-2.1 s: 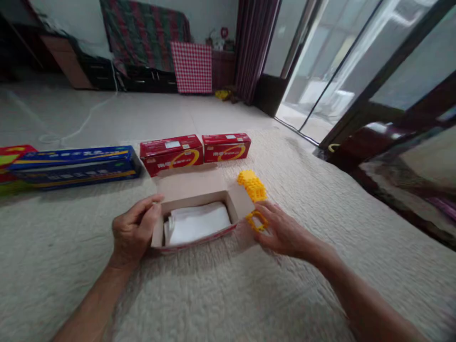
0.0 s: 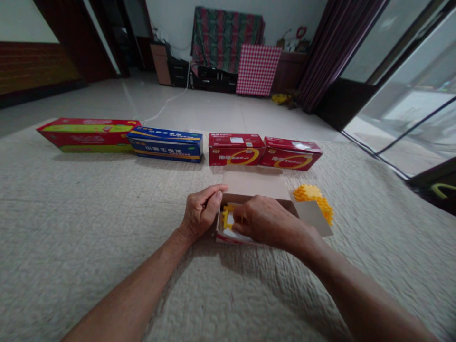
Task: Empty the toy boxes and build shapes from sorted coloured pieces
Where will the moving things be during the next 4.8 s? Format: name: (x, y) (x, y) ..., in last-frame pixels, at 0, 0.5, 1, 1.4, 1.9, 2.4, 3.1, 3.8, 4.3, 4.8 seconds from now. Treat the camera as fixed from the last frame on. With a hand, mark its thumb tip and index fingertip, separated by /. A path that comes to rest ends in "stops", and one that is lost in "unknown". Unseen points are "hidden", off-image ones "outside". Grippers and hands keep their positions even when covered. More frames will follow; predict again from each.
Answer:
yellow window grid piece: hidden hidden hidden hidden (317, 247) (348, 226) (270, 224) stops
right hand: (240, 222)/(244, 230) (292, 188)/(290, 194) (315, 215)/(328, 203) (319, 215)/(331, 204) (316, 259)/(309, 236) (345, 237)/(337, 212) (285, 225)/(276, 212) (285, 219)/(290, 231) (278, 221)/(281, 228) (339, 197)/(335, 201)

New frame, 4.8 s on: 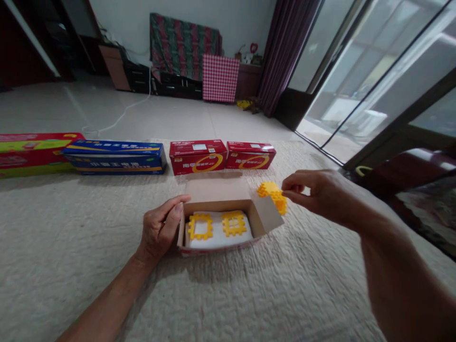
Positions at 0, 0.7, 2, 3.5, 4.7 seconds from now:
yellow square frame piece: hidden (278, 202) (201, 228) stops
yellow square frame piece: hidden hidden hidden (287, 187) (233, 225)
right hand: (286, 190)/(284, 194) (285, 199)/(281, 198) (236, 185)/(239, 191) (289, 181)/(287, 179) (289, 181)/(282, 178)

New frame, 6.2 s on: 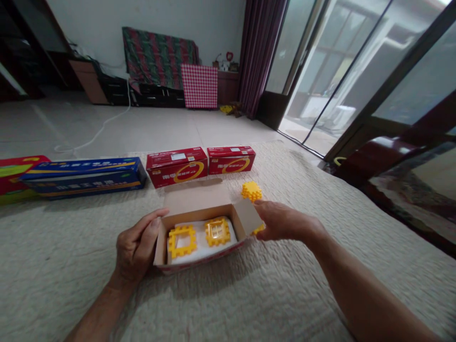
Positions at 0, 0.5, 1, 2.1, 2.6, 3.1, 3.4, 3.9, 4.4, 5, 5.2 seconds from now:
yellow solid square piece: (259, 227) (274, 192) (221, 224) (218, 231) stops
yellow solid square piece: (251, 189) (251, 189) (251, 189) (252, 188) (257, 185) (190, 227) (179, 240) stops
yellow square frame piece: hidden hidden hidden hidden (248, 193) (248, 193) (248, 193) (248, 193) (251, 190) (220, 214) (220, 223)
right hand: (258, 235)/(247, 221) (272, 206)/(267, 187) (223, 236)/(215, 217) (259, 197)/(244, 184) (257, 191)/(250, 180) (185, 244)/(180, 228) (176, 245)/(166, 231) (261, 180)/(252, 172) (255, 198)/(246, 189) (226, 226)/(216, 208) (222, 234)/(211, 220)

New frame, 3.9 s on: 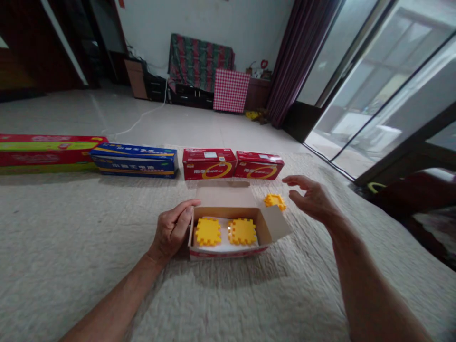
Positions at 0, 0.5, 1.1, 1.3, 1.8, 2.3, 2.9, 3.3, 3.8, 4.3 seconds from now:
yellow square frame piece: (274, 199) (277, 198) (253, 215) (248, 224) (245, 231) stops
yellow solid square piece: hidden hidden hidden (278, 200) (278, 200) (278, 200) (278, 199) (275, 191) (212, 224) (207, 230)
right hand: (292, 190)/(282, 181) (280, 207)/(271, 196) (258, 227)/(250, 208) (251, 234)/(241, 219) (271, 205)/(262, 196) (284, 209)/(271, 196) (279, 207)/(273, 197) (272, 201)/(270, 185) (214, 235)/(209, 218) (292, 197)/(287, 193)

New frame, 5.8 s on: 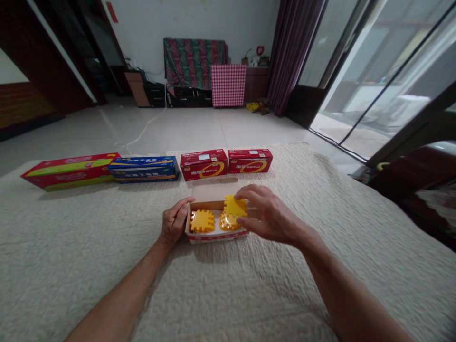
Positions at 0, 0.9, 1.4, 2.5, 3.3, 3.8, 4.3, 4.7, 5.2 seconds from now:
yellow solid square piece: (236, 206) (230, 218) (230, 218) (230, 218) (230, 218) (230, 218) hidden hidden hidden
yellow square frame piece: hidden (265, 195) (264, 194) (201, 221) stops
yellow solid square piece: hidden hidden hidden (255, 196) (265, 194) (232, 210) (229, 214) stops
left hand: (187, 207)/(193, 201) (187, 207)/(192, 201) (187, 207)/(192, 201) (187, 205)/(195, 200) (187, 206)/(194, 201) (187, 206)/(194, 201) (179, 203)/(183, 194) (168, 197)/(175, 192) (191, 209)/(190, 194)
right hand: (241, 217)/(236, 202) (278, 192)/(273, 183) (269, 201)/(265, 192) (214, 208)/(209, 194) (266, 199)/(261, 192) (234, 218)/(225, 207) (248, 198)/(240, 188) (253, 199)/(251, 194) (243, 207)/(239, 192)

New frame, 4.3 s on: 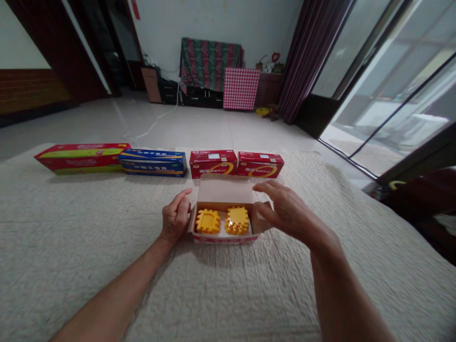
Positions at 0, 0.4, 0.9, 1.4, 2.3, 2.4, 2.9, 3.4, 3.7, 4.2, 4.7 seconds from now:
left hand: (187, 200)/(190, 191) (177, 193)/(184, 188) (199, 208)/(200, 192) (199, 205)/(200, 196) (193, 205)/(194, 205) (185, 202)/(190, 202) (194, 213)/(201, 213) (200, 219)/(204, 213) (201, 221)/(204, 218) (199, 220)/(205, 216) (196, 218)/(200, 205)
right hand: (260, 202)/(252, 192) (265, 205)/(262, 199) (253, 212)/(250, 196) (251, 212)/(251, 197) (249, 218)/(251, 208) (249, 218)/(250, 209) (251, 221)/(251, 213) (250, 220)/(249, 212) (249, 223)/(251, 220) (248, 225)/(248, 218) (247, 225)/(249, 214)

